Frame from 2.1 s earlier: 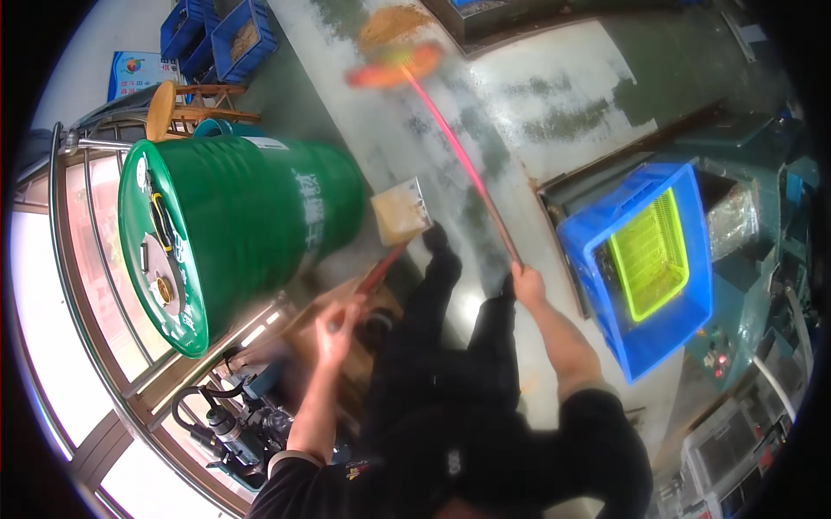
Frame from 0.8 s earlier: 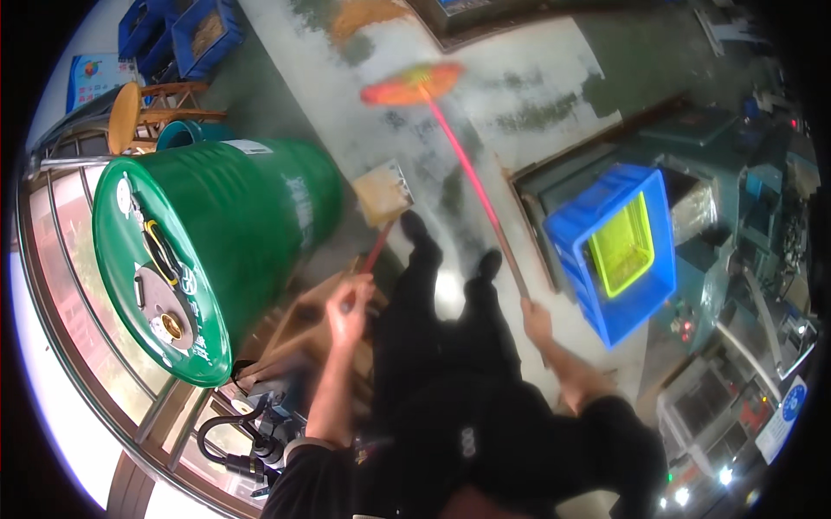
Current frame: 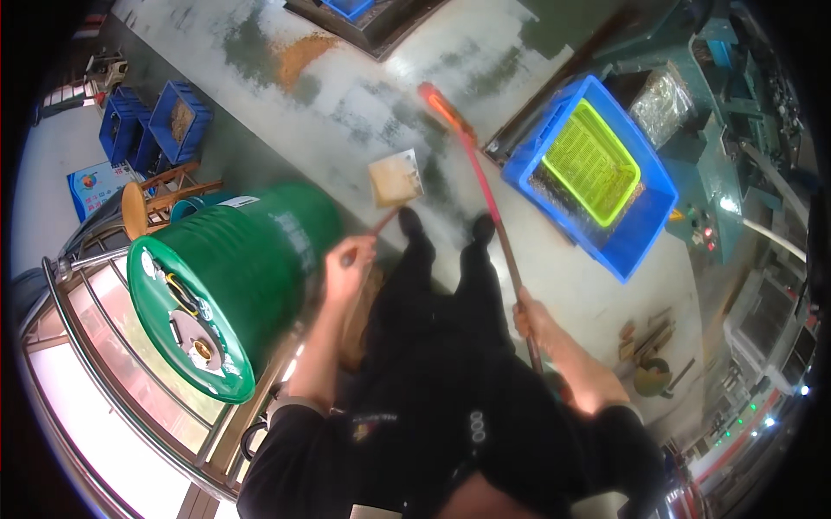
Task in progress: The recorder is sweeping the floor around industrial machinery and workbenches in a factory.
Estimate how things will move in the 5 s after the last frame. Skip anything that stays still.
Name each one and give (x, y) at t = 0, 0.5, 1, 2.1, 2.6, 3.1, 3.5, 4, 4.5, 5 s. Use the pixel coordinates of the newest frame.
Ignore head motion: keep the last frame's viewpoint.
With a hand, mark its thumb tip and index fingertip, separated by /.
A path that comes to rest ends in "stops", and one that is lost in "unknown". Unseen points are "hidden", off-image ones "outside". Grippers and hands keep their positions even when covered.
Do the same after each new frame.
red long-handled broom: (488, 197) (499, 79) (543, 42) (384, 119) (411, 102) (311, 51) (292, 54) (300, 73) (305, 90) (410, 108)
metal dustpan with long handle: (396, 182) (368, 127) (382, 51) (352, 19) (278, 43) (250, 97) (263, 80) (265, 77) (263, 85) (270, 81)
left hand: (369, 243)/(373, 244) (333, 182)/(341, 183) (317, 102)/(322, 104) (288, 41)/(290, 45) (253, 86)/(256, 88) (249, 126)/(254, 131) (271, 93)/(272, 97) (283, 85)/(285, 89) (284, 92)/(286, 94) (288, 123)/(292, 124)
right hand: (521, 288)/(518, 311) (494, 152)/(486, 177) (533, 72)/(519, 88) (334, 197)/(310, 209) (458, 202)/(452, 234) (373, 76)/(396, 94) (331, 71)/(339, 83) (360, 88)/(378, 106) (381, 105)/(393, 122) (492, 231)/(491, 236)

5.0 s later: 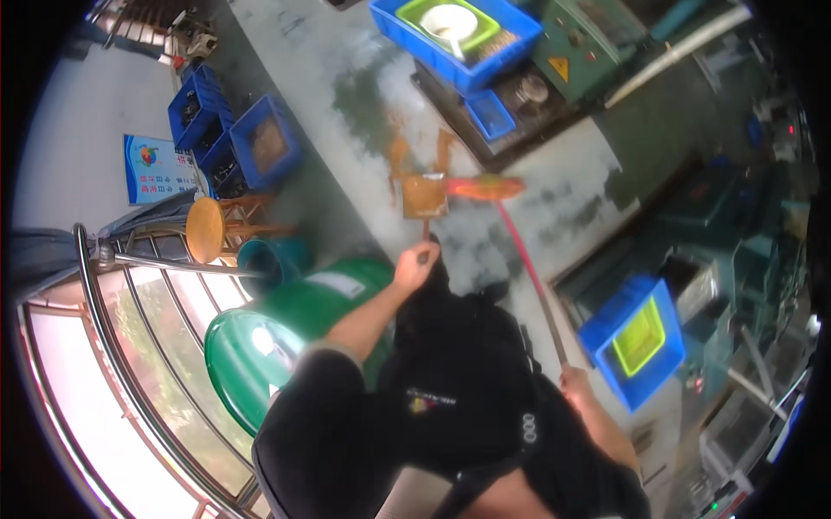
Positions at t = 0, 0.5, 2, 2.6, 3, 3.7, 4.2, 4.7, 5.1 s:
red long-handled broom: (527, 262) (584, 295) (604, 251) (626, 231) (635, 210) (640, 209) (628, 218) (616, 228) (574, 268)
metal dustpan with long handle: (425, 197) (550, 243) (614, 211) (594, 217) (586, 212) (587, 214) (583, 217) (580, 225) (566, 236)
left hand: (437, 252)/(435, 250) (523, 278)/(522, 275) (586, 225)/(584, 224) (561, 228)/(559, 227) (548, 225)/(548, 225) (548, 227)/(547, 229) (541, 228)/(540, 230) (539, 232)/(539, 234) (518, 229)/(518, 231)
right hand: (563, 377)/(562, 380) (555, 387)/(544, 400) (580, 295)/(565, 308) (597, 259)/(589, 272) (618, 243)/(607, 258) (630, 229)/(620, 240) (605, 252)/(591, 263) (588, 258)/(574, 266) (543, 305)/(527, 313)

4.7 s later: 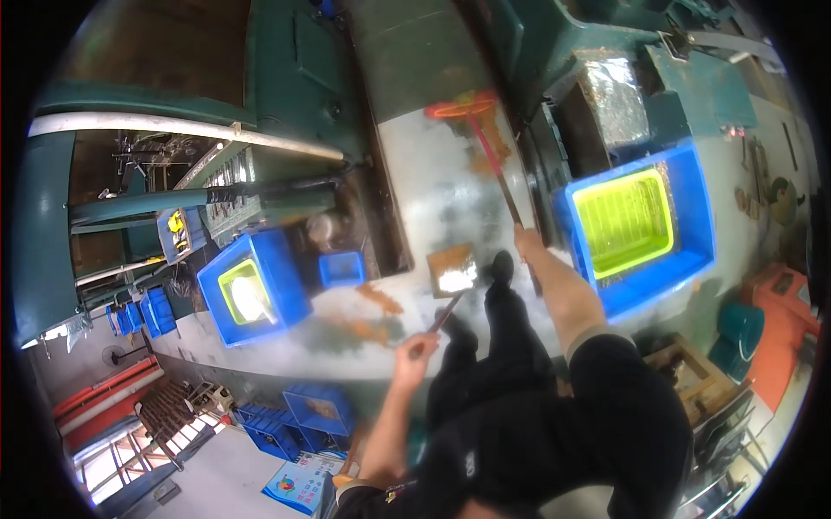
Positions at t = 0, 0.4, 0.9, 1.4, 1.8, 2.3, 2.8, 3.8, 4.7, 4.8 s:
red long-handled broom: (496, 166) (515, 256) (527, 336) (482, 207) (474, 117) (516, 254) (525, 353) (518, 369) (652, 354) (660, 352)
metal dustpan with long handle: (453, 272) (454, 303) (420, 344) (419, 307) (428, 276) (432, 292) (409, 355) (421, 361) (507, 349) (516, 348)
left hand: (433, 342)/(436, 340) (422, 359)/(426, 356) (403, 375)/(406, 375) (400, 366)/(404, 364) (408, 363)/(411, 361) (402, 360)/(406, 359) (386, 384)/(389, 383) (389, 386)/(391, 386) (451, 385)/(447, 383) (459, 385)/(455, 383)
right hand: (516, 223)/(519, 242) (535, 309)/(533, 331) (549, 402)/(545, 418) (517, 280)/(527, 292) (490, 154)/(502, 163) (541, 332)/(539, 349) (540, 412)/(537, 421) (517, 421)/(513, 432) (610, 388)/(595, 397) (623, 381)/(609, 389)

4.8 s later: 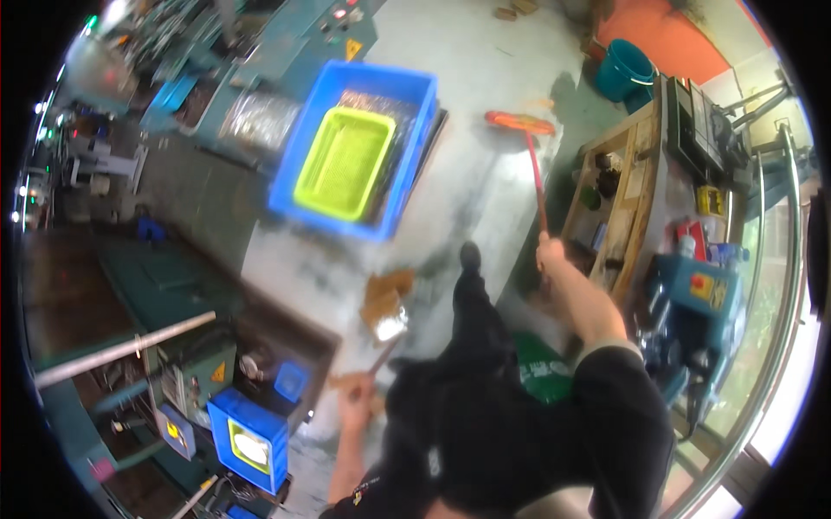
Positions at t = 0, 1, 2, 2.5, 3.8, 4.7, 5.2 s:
red long-handled broom: (536, 179) (561, 113) (511, 226) (457, 314) (449, 302) (415, 374) (331, 321)
metal dustpan with long handle: (386, 319) (411, 261) (380, 321) (350, 351) (366, 348) (327, 385) (315, 388)
left hand: (368, 384)/(370, 385) (386, 345)/(386, 348) (355, 386)/(358, 385) (339, 394)/(342, 394) (339, 397)/(343, 396) (319, 414)/(322, 414) (322, 414)/(326, 415)
right hand: (540, 236)/(537, 256) (564, 157)/(565, 170) (525, 279)/(520, 301) (492, 361)/(498, 377) (481, 360)/(487, 377) (464, 417)/(469, 435) (388, 348)/(411, 354)

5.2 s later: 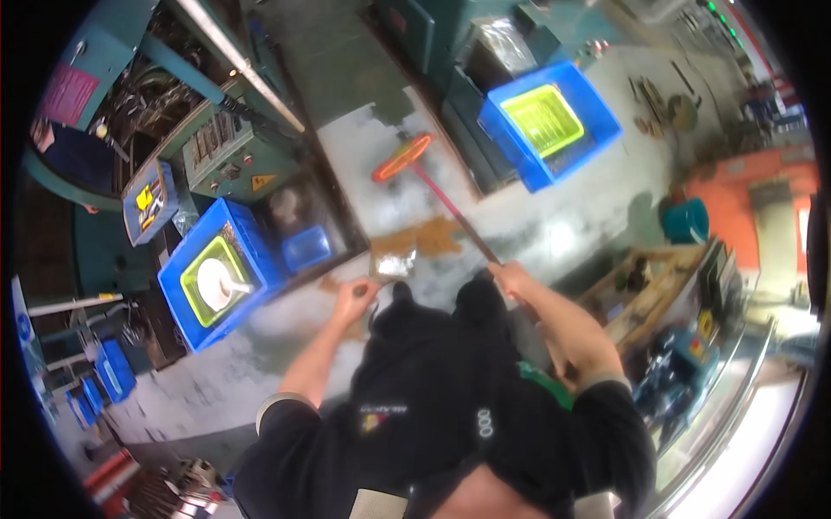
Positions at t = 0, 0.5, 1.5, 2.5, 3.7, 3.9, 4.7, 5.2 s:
red long-handled broom: (454, 211) (435, 138) (398, 69) (400, 78) (484, 174) (489, 214) (497, 235) (431, 156)
metal dustpan with long handle: (393, 257) (410, 201) (360, 84) (357, 101) (415, 215) (396, 246) (364, 291) (368, 264)
left hand: (377, 286)/(376, 291) (409, 239)/(413, 244) (387, 141)/(385, 142) (368, 158)/(369, 155) (427, 285)/(428, 283) (418, 313)/(419, 309) (409, 322)/(407, 320) (409, 319)/(409, 317)
right hand: (490, 265)/(499, 283) (493, 187)/(503, 199) (433, 106)/(445, 120) (436, 113)/(447, 126) (523, 221)/(532, 239) (535, 263)/(542, 280) (556, 280)/(561, 295) (481, 189)/(490, 208)

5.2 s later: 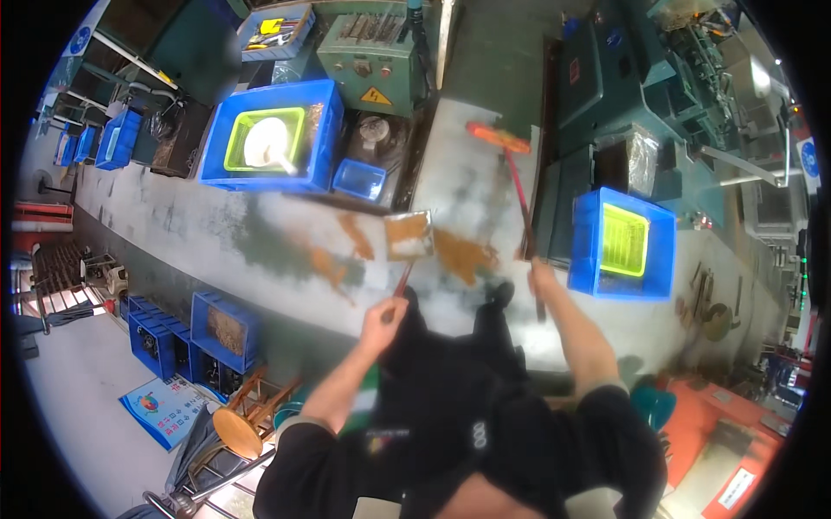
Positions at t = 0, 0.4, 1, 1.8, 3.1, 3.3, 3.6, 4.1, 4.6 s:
red long-handled broom: (521, 197) (522, 169) (504, 293) (495, 293) (494, 282) (489, 280) (493, 238) (467, 308) (478, 331)
metal dustpan with long handle: (409, 237) (423, 244) (400, 258) (390, 271) (300, 267) (297, 257) (297, 259) (309, 261) (311, 266)
left hand: (404, 308)/(405, 305) (426, 329)/(427, 326) (400, 324)/(401, 322) (379, 327)/(380, 326) (251, 301)/(253, 306) (236, 285)/(240, 288) (231, 283)/(234, 284) (237, 272)/(239, 275) (238, 273)/(239, 275)
right hand: (536, 255)/(531, 274) (533, 209)/(529, 225) (549, 364)/(546, 383) (532, 363)/(538, 374) (481, 348)/(472, 358) (468, 347)/(454, 367) (471, 290)/(461, 306) (428, 356)/(412, 366) (436, 356)/(414, 364)

